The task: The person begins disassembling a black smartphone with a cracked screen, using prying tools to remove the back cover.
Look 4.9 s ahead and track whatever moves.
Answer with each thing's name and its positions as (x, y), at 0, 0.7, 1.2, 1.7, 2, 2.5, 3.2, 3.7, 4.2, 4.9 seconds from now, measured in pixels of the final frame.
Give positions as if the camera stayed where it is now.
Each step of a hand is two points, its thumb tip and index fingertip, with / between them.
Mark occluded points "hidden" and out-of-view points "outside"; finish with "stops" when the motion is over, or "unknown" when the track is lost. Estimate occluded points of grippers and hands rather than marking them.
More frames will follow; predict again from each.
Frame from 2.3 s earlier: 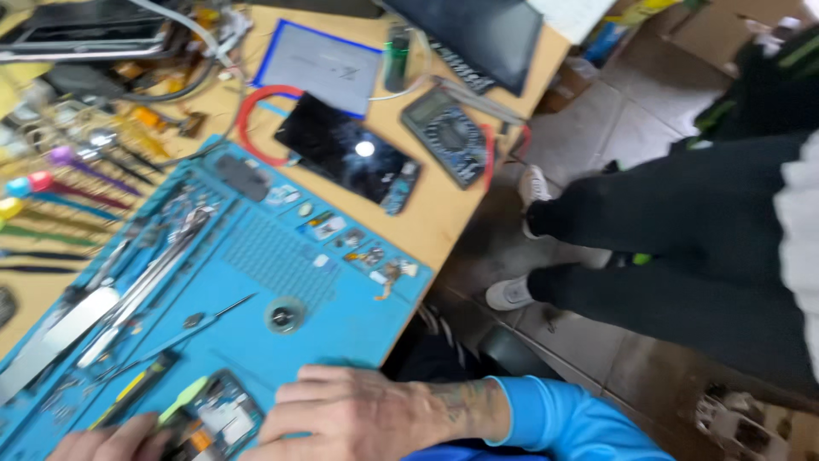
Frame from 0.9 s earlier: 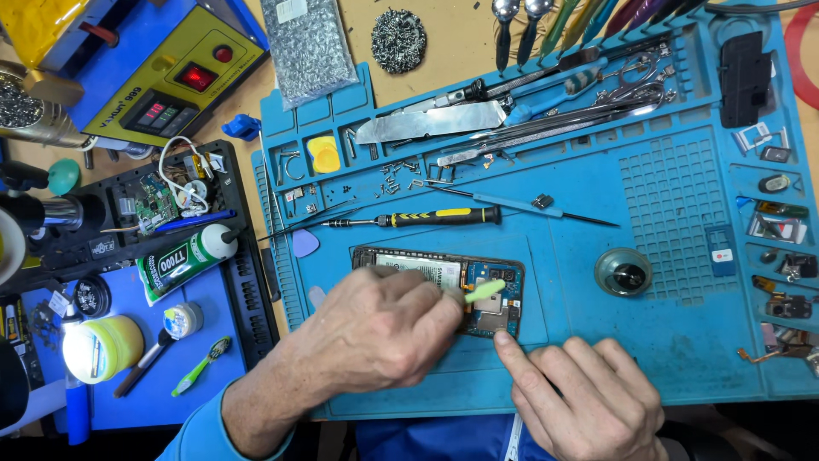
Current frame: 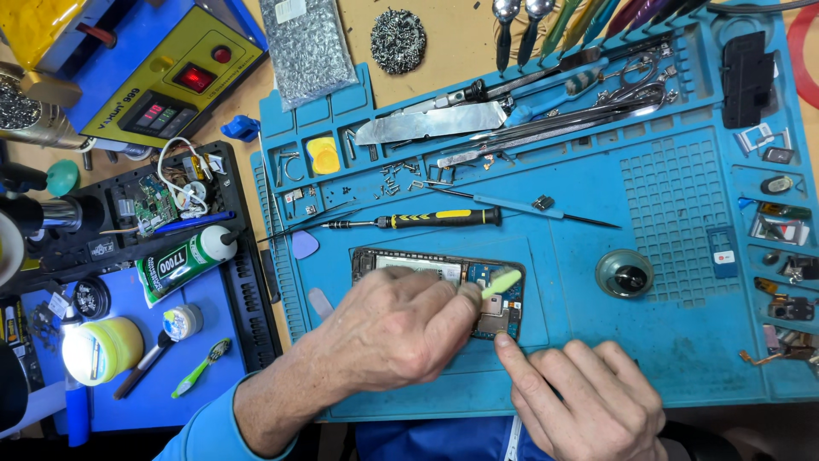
light green toothbrush: (491, 288) (488, 275) (455, 274) (460, 297) (457, 310) (479, 334) (512, 331) (509, 315) (485, 291) (479, 318)
left hand: (477, 309)/(450, 324) (478, 298)/(457, 307) (436, 296)/(407, 305) (435, 312)/(410, 315) (432, 328)/(411, 321) (446, 340)/(421, 341) (481, 328)/(462, 330) (476, 325)/(460, 334) (468, 314)/(433, 330) (453, 319)/(420, 334)
right hand: (526, 378)/(500, 342) (524, 375)/(501, 343) (523, 377)/(499, 340) (522, 366)/(499, 339) (529, 361)/(506, 340) (529, 366)/(519, 349) (528, 378)/(502, 341) (533, 373)/(504, 340) (535, 375)/(503, 337) (525, 373)/(500, 338)

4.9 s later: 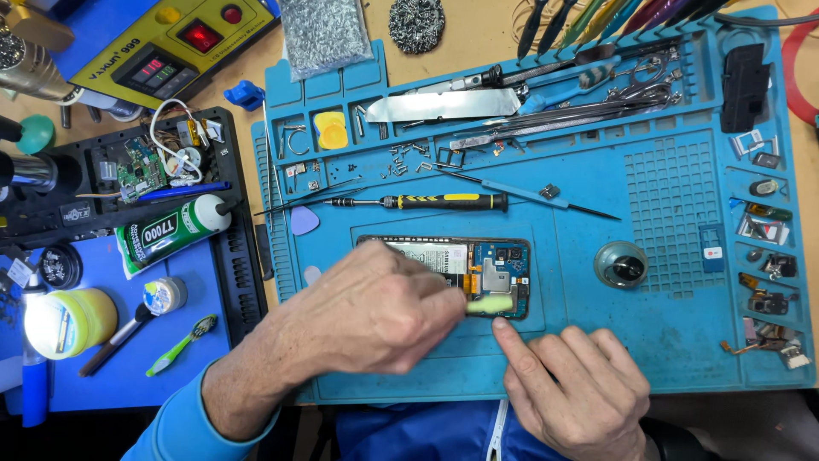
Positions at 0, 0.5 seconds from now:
light green toothbrush: (480, 305) (464, 277)
left hand: (454, 305)/(421, 318) (443, 298)/(411, 303)

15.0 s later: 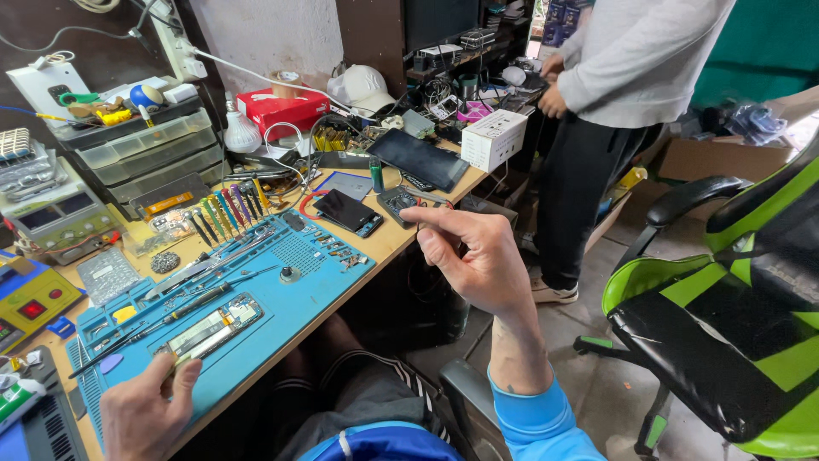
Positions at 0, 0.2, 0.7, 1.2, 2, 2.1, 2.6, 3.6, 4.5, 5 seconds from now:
light green toothbrush: (179, 360) (175, 364) (174, 352) (176, 363) (186, 358) (190, 357) (174, 353) (229, 309) (220, 285) (231, 277)
opened smartphone with exposed battery and circuit board: (211, 330) (211, 330) (211, 330) (211, 330) (211, 330) (211, 330) (211, 330) (230, 343) (235, 340) (233, 335)
left hand: (195, 371)/(174, 390) (196, 373)/(172, 398) (177, 366)/(177, 369) (200, 371)/(177, 397) (207, 364)/(193, 360) (209, 365)/(192, 371) (185, 371)/(183, 358) (233, 320)/(226, 324) (224, 283)/(215, 304) (236, 281)/(229, 300)
right hand: (426, 240)/(405, 223) (425, 242)/(404, 226) (427, 242)/(407, 226) (423, 241)/(404, 229) (423, 244)/(406, 231) (425, 243)/(406, 230) (399, 245)/(381, 239) (273, 339)/(271, 325) (281, 333)/(278, 329) (280, 329)/(276, 327)

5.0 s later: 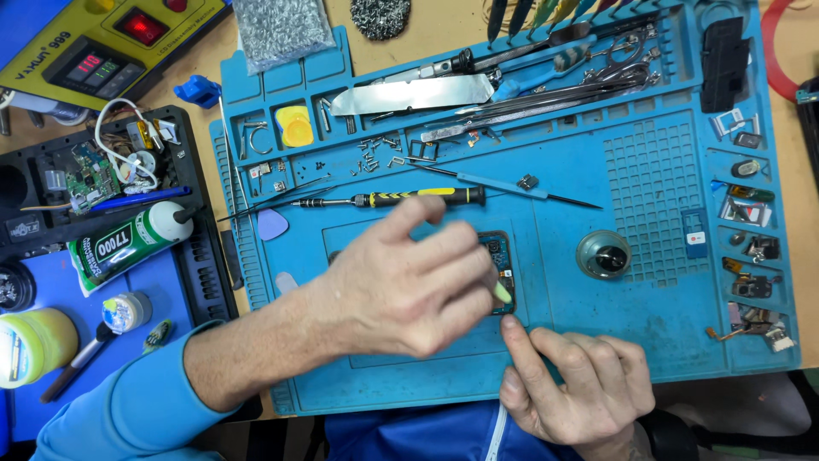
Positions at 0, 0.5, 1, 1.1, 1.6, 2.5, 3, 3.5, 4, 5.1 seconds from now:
light green toothbrush: (499, 291) (512, 311) (489, 235) (471, 244) (447, 252) (432, 221) (391, 219) (360, 218) stops
opened smartphone with exposed battery and circuit board: (435, 282) (422, 274) (430, 284) (429, 285) (415, 285) (412, 284) (416, 278) (416, 283) (420, 278) (413, 276)
left hand: (500, 282)/(465, 292) (507, 307)/(474, 313) (476, 230)/(461, 241) (457, 234)/(427, 255) (447, 232)/(410, 252) (405, 185)/(376, 226) (371, 210)/(367, 234) (455, 310)/(445, 311) (449, 302)/(464, 307) (484, 314)/(471, 316)
right hand: (516, 381)/(505, 323) (515, 381)/(505, 325) (509, 374)/(499, 316) (510, 375)/(498, 317) (511, 377)/(499, 315) (511, 374)/(501, 312) (516, 365)/(513, 299) (512, 379)/(504, 312) stops

